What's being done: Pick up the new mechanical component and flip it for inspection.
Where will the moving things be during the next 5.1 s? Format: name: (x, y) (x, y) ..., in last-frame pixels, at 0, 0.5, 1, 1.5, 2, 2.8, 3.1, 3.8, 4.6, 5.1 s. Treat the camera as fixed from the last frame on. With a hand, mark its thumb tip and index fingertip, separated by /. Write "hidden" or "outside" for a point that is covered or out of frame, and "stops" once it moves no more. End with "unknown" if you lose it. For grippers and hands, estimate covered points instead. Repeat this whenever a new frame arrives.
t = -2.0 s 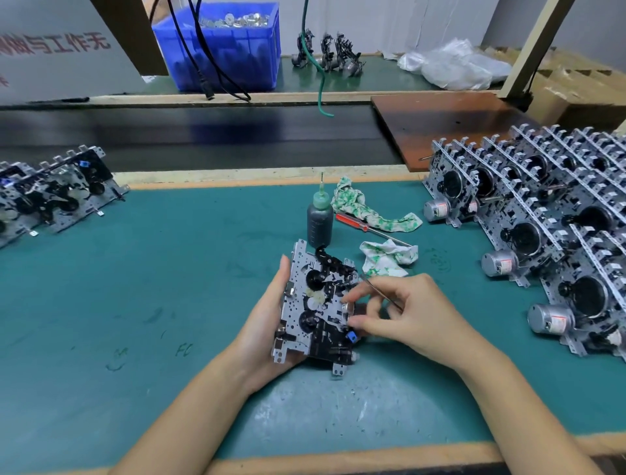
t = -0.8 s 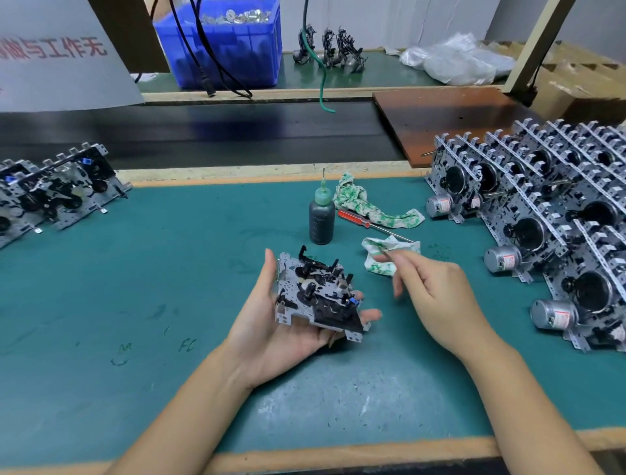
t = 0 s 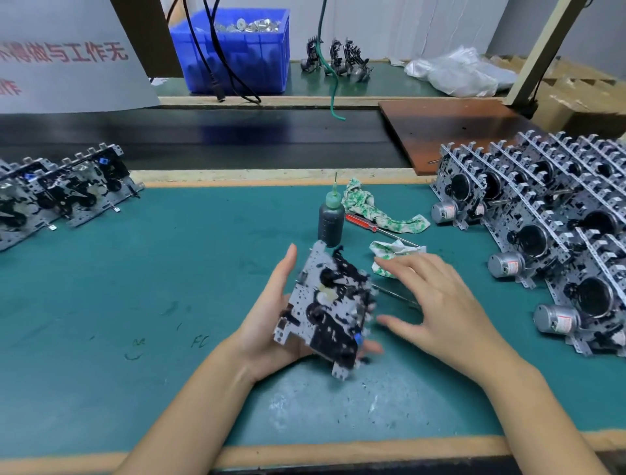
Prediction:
metal cassette mechanism with motor: (328, 309) (362, 306) (359, 298) (357, 299) (363, 308) (362, 306) (368, 308) (368, 306) (364, 308) (365, 312)
left hand: (307, 248)/(370, 289) (307, 251)/(323, 283) (359, 346)/(305, 337) (353, 337)/(297, 340) (361, 368)/(300, 351) (363, 370)/(298, 346) (362, 375)/(312, 342) (352, 353)/(300, 347) (359, 355)/(297, 347) (360, 376)/(303, 355)
right hand: (377, 321)/(377, 267) (379, 342)/(423, 329) (385, 323)/(415, 314) (375, 332)/(414, 325) (378, 338)/(420, 329) (384, 335)/(423, 335) (380, 341)/(425, 335) (392, 341)/(426, 332) (381, 344)/(424, 338) (384, 343)/(423, 335)

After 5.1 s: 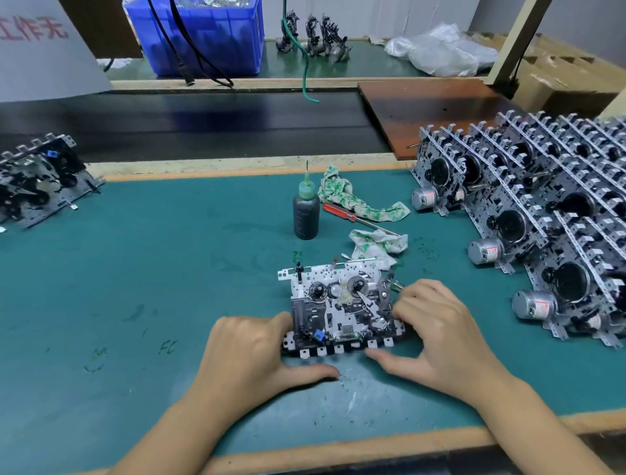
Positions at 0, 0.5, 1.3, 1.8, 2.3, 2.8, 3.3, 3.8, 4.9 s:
left hand: (336, 375)/(278, 356) (278, 284)/(267, 344) (352, 283)/(357, 283) (353, 282)/(363, 280) (352, 283)/(362, 276) (355, 282)/(361, 277) (351, 285)/(358, 280) (353, 281)/(362, 274) (326, 273)/(329, 269)
right hand: (362, 339)/(403, 327) (371, 280)/(382, 335) (343, 319)/(347, 287) (341, 321)/(344, 291) (358, 330)/(360, 299) (367, 331)/(361, 253) (338, 324)/(346, 287) (345, 321)/(347, 285) (322, 281)/(350, 279)

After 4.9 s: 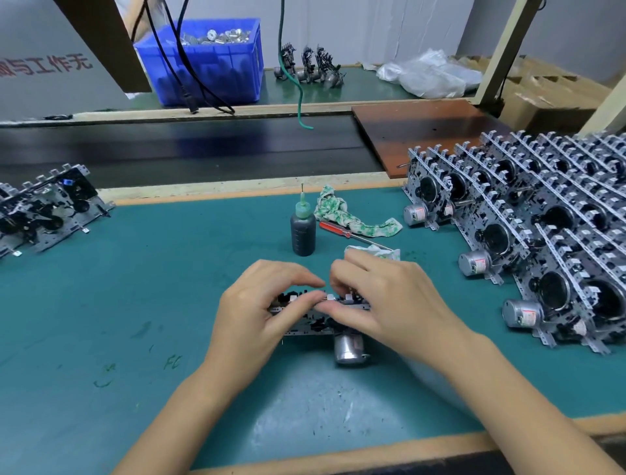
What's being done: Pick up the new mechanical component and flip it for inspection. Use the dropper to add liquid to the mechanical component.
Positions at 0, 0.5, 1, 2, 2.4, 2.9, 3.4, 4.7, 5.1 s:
metal cassette mechanism with motor: (328, 321) (421, 284) (452, 254) (462, 247) stops
metal cassette mechanism with motor: (57, 208) (57, 208) (57, 208) (57, 208) (44, 202) (40, 212) (186, 265) (329, 313) (330, 307)
left hand: (320, 287)/(323, 283) (413, 236)/(412, 224) (448, 229)/(472, 192) (244, 253)/(255, 256) (74, 205)/(68, 187) (56, 206)/(37, 191) (201, 291)/(198, 260) (320, 353)/(317, 260) (323, 365)/(316, 263)
right hand: (316, 295)/(343, 293) (429, 249)/(471, 267) (467, 214)/(484, 231) (229, 234)/(246, 240) (86, 194)/(83, 179) (72, 182)/(51, 170) (218, 271)/(217, 250) (354, 307)/(357, 299) (367, 281)/(360, 281)

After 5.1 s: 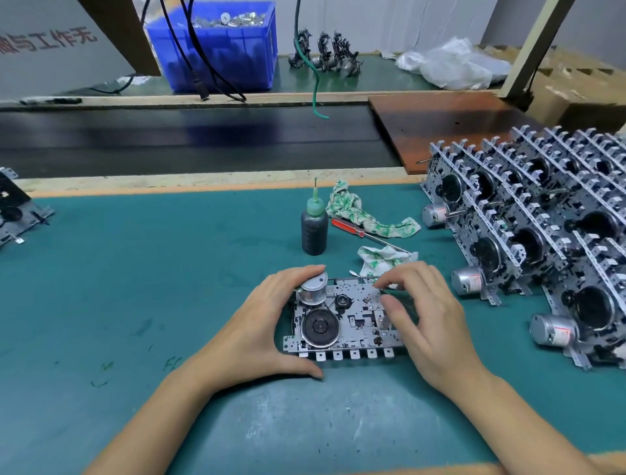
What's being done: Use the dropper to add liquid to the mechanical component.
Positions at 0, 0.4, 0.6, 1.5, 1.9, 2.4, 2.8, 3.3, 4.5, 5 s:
metal cassette mechanism with motor: (342, 316) (342, 312) (342, 312) (321, 289) (303, 281) (303, 288) (302, 291) (305, 292) (312, 287) (306, 285)
green-handled screwdriver: (356, 275) (356, 275) (356, 275) (356, 275) (375, 272) (398, 268) (373, 314) (388, 330) (402, 325) (408, 314)
left hand: (331, 377)/(328, 266) (327, 370)/(330, 261) (321, 365)/(331, 264) (257, 242)/(307, 262) (261, 236)/(345, 261) (269, 243)/(335, 268) (273, 247)/(334, 271) (277, 246)/(335, 269) (277, 242)/(335, 266) (253, 237)/(334, 267)
right hand: (384, 288)/(375, 286) (349, 354)/(349, 260) (349, 383)/(337, 258) (348, 323)/(296, 324) (336, 287)/(335, 301) (375, 256)/(383, 268) (338, 290)/(341, 332) (335, 296)/(364, 338) (351, 276)/(381, 317) (364, 262)/(374, 300)

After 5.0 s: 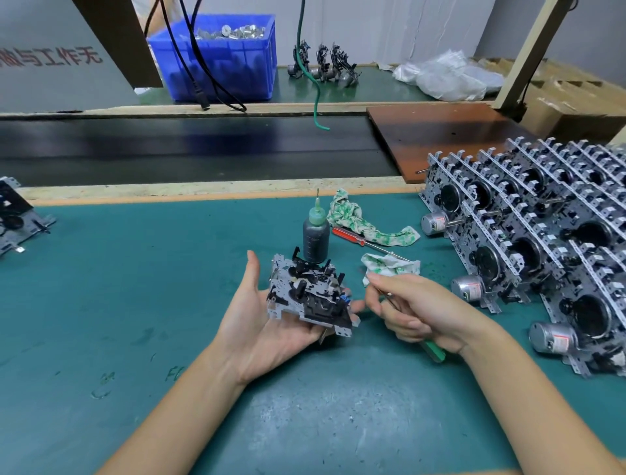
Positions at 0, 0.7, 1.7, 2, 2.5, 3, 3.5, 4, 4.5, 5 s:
metal cassette mechanism with motor: (310, 295) (299, 292) (300, 290) (301, 291) (301, 291) (301, 291) (300, 292) (300, 291) (275, 280) (295, 311)
green-handled screwdriver: (411, 323) (389, 298) stops
dark dropper bottle with green cap: (316, 236) (316, 236) (395, 248) (395, 244) (406, 248) (405, 250) (404, 251) (389, 244) (335, 222) (323, 226)
left hand: (255, 246)/(336, 276) (276, 255)/(330, 270) (257, 246)/(329, 266) (260, 247)/(330, 267) (264, 245)/(331, 267) (266, 245)/(332, 268) (267, 246)/(332, 267) (265, 244)/(332, 267) (248, 231)/(305, 251) (290, 257)/(331, 283)
right hand: (366, 271)/(376, 310) (341, 244)/(335, 220) (397, 229)/(402, 235) (387, 246)/(386, 236) (411, 228)/(393, 243) (405, 230)/(390, 248) (402, 231)/(387, 247) (368, 245)/(394, 236) (320, 230)/(341, 206) (353, 314)/(337, 268)

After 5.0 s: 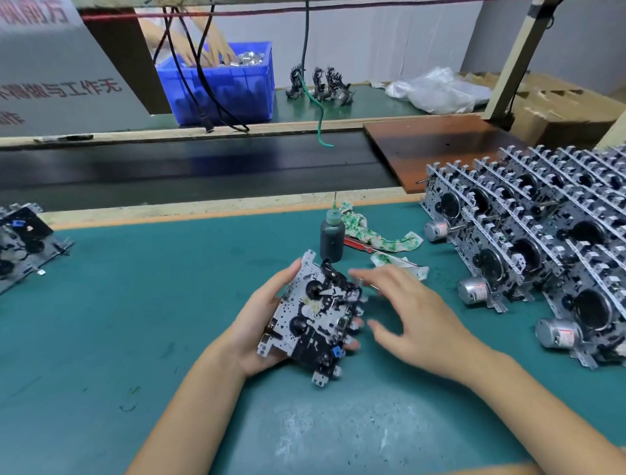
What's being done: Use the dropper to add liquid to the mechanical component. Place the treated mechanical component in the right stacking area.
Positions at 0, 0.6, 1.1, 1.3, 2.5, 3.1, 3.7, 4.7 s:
metal cassette mechanism with motor: (313, 318) (335, 354) (341, 352) (349, 331) (361, 307) (367, 308) stops
left hand: (306, 266)/(344, 290) (310, 271)/(335, 332) (321, 281)/(336, 343) (306, 262)/(304, 315) (360, 344)/(307, 357) (372, 363)/(313, 357) (365, 359)/(314, 354) (364, 362)/(308, 353)
right hand: (367, 318)/(350, 276) (373, 378)/(386, 335) (380, 378)/(387, 337) (384, 361)/(405, 335) (383, 345)/(416, 336) (382, 342)/(429, 338) (391, 343)/(427, 338) (391, 347)/(431, 342)

